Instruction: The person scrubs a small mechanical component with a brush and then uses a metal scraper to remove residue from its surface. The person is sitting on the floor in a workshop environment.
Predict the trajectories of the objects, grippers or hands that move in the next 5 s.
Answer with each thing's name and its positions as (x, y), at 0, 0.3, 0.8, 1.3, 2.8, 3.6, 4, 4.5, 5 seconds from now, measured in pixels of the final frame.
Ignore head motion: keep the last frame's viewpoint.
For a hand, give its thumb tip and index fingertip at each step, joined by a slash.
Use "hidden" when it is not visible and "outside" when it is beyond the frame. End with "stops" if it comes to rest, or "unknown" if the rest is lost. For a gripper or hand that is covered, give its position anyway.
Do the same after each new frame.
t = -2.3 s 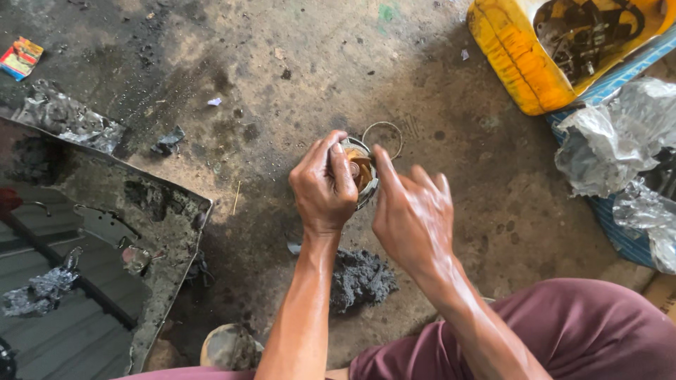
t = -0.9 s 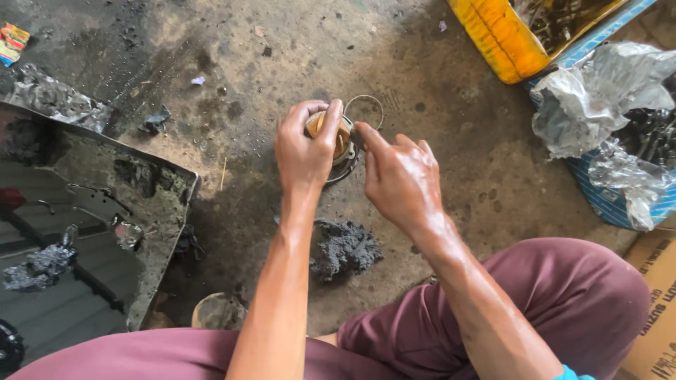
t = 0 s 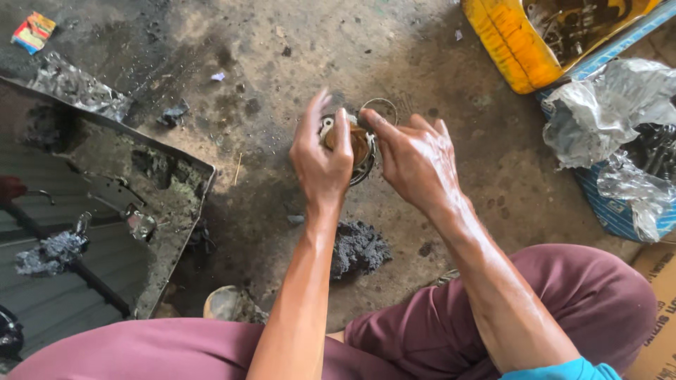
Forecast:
flat metal scraper: (364, 122) (365, 140) (363, 125) (367, 131) (377, 139) (366, 148) (367, 139) (367, 153) (368, 148)
left hand: (340, 111)/(323, 89) (323, 111)/(332, 107) (335, 116)/(330, 123) (333, 116)/(343, 113) (352, 106)/(344, 100) (336, 108)/(335, 101) (335, 114)/(334, 107) (333, 115)/(328, 115) (333, 111)/(329, 118)
right hand: (377, 136)/(365, 109) (373, 157)/(370, 124) (381, 139)/(368, 111) (380, 153)/(372, 123) (387, 157)/(386, 127) (375, 164)/(375, 132) (375, 170)/(377, 134) (373, 175)/(375, 142) (373, 167)/(373, 135)

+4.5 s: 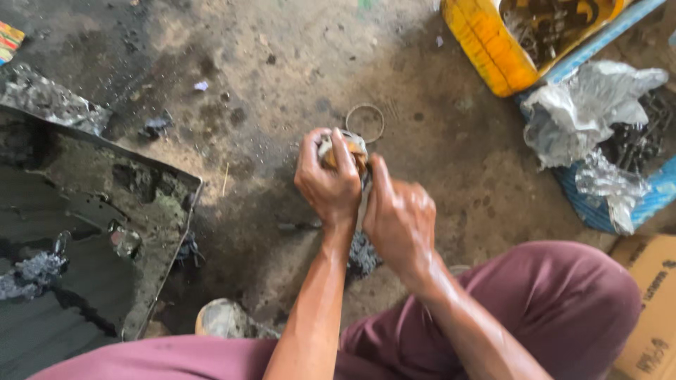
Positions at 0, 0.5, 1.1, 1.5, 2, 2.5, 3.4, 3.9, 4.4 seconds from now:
flat metal scraper: (369, 166) (369, 161) (369, 174) (390, 169) (362, 145) (361, 151) (359, 162) (361, 139) (360, 151)
left hand: (334, 130)/(328, 129) (333, 126)/(329, 133) (331, 134)/(325, 142) (330, 133)/(309, 141) (329, 123)/(331, 116) (315, 124)/(326, 116) (319, 131)/(324, 118) (322, 133)/(316, 123) (327, 125)/(331, 126)
right hand: (375, 187)/(376, 155) (375, 179)/(374, 148) (377, 188)/(377, 162) (386, 169)/(389, 133) (372, 167)/(367, 135) (367, 170)/(363, 138) (366, 180)/(368, 146) (369, 154)/(362, 134) (368, 168)/(364, 145)

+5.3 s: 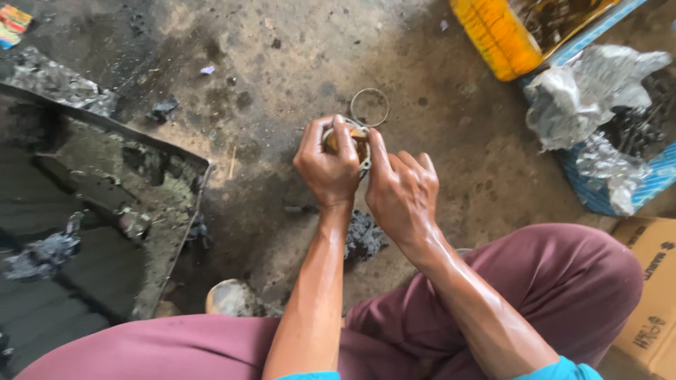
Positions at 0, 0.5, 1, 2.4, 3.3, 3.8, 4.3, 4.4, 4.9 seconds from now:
flat metal scraper: (367, 137) (371, 141) (364, 130) (369, 123) (373, 153) (373, 154) (359, 130) (358, 131) (374, 142)
left hand: (336, 119)/(339, 122) (335, 119)/(337, 123) (341, 119)/(333, 116) (335, 117)/(330, 126) (344, 115)/(338, 114) (340, 116)/(335, 116) (340, 117)/(323, 110) (344, 123)/(336, 123) (330, 114)/(348, 111)
right hand: (378, 171)/(375, 136) (379, 162)/(377, 137) (381, 145)/(367, 124) (382, 137)/(373, 113) (381, 165)/(379, 135) (379, 167)/(378, 136) (381, 142)/(365, 124) (379, 143)/(363, 126) (385, 153)/(378, 131)

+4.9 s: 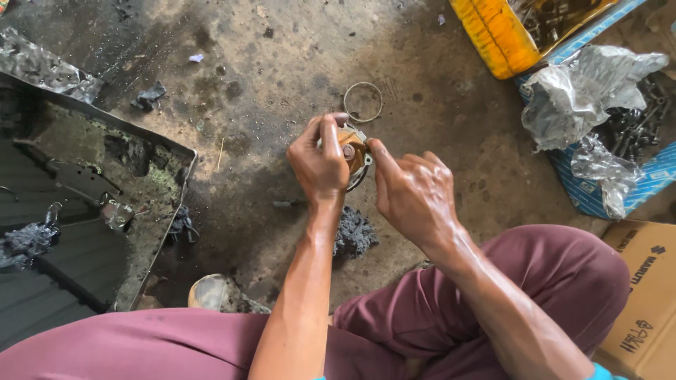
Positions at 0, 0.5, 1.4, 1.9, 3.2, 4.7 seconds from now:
water pump with orange impeller: (349, 152) (347, 151) (345, 156) (347, 160) (350, 151) (359, 162)
flat metal scraper: (369, 147) (367, 154) (360, 136) (357, 139) (370, 148) (448, 174)
left hand: (325, 117)/(343, 115) (314, 112)/(336, 116) (343, 128)/(341, 125) (324, 126)/(337, 123) (329, 127)/(338, 121) (383, 184)/(347, 124)
right hand: (379, 158)/(372, 136) (378, 164)/(374, 137) (374, 152)/(362, 132) (371, 151)/(361, 131) (376, 165)/(374, 144) (446, 181)/(447, 165)

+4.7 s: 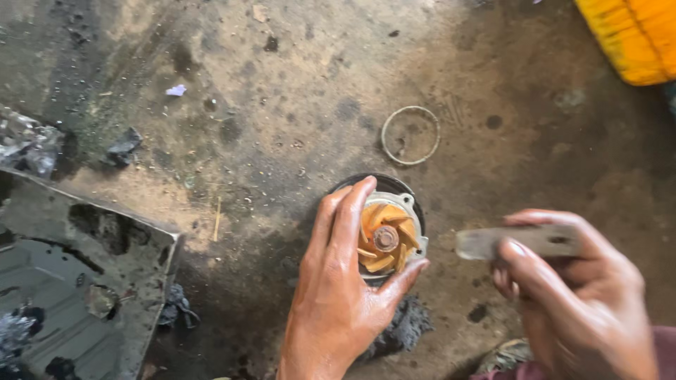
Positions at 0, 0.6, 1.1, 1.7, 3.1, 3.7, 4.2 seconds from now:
water pump with orange impeller: (384, 236) (375, 213) (376, 210) (372, 211) (385, 216) (391, 226) (388, 203)
flat metal scraper: (518, 243) (448, 212) (428, 215) (406, 205) (423, 225) (430, 234) (425, 228)
left hand: (421, 268)/(367, 179) (400, 240)/(356, 158) (406, 227)/(355, 167) (403, 218)/(343, 174) (416, 226)/(357, 178) (425, 229)/(354, 190) (414, 225)/(366, 159)
right hand: (515, 257)/(515, 227) (436, 209)/(447, 192) (427, 216)/(431, 205) (411, 223)/(414, 209) (427, 224)/(429, 213) (438, 233)/(437, 224) (431, 226)/(432, 216)

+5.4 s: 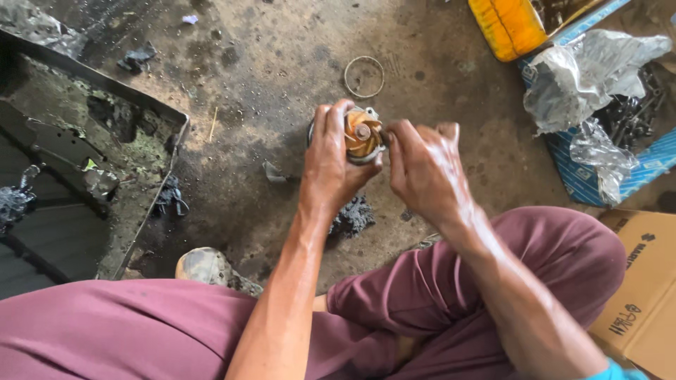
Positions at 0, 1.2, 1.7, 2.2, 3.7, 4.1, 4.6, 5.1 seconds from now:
water pump with orange impeller: (360, 133) (365, 138) (367, 135) (361, 129) (358, 120) stops
flat metal scraper: (386, 137) (387, 132) (385, 126) (383, 123) (438, 111) (400, 91) (392, 101) (392, 115)
left hand: (380, 151)/(348, 98) (387, 148)/(345, 110) (387, 168)/(345, 98) (377, 156)/(351, 100) (375, 148)/(352, 73) (367, 153)/(355, 86) stops
right hand: (391, 139)/(386, 129) (390, 138)/(389, 131) (395, 131)/(393, 122) (388, 126)/(387, 121) (443, 113)/(423, 109) (392, 105)/(389, 98) (389, 118)/(390, 107) (385, 124)/(389, 118)

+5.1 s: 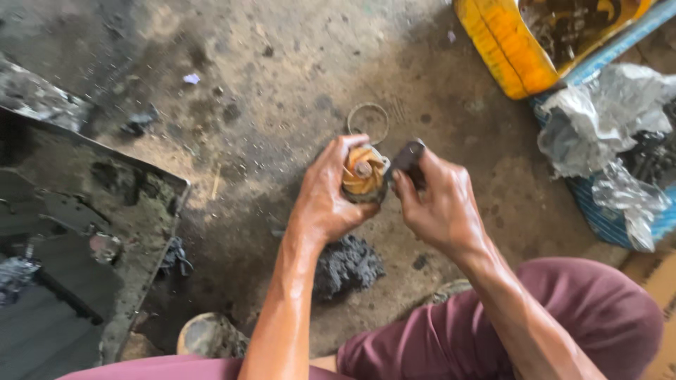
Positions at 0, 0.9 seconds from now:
flat metal scraper: (404, 160) (408, 141)
right hand: (396, 171)/(400, 164) (401, 155)/(407, 148)

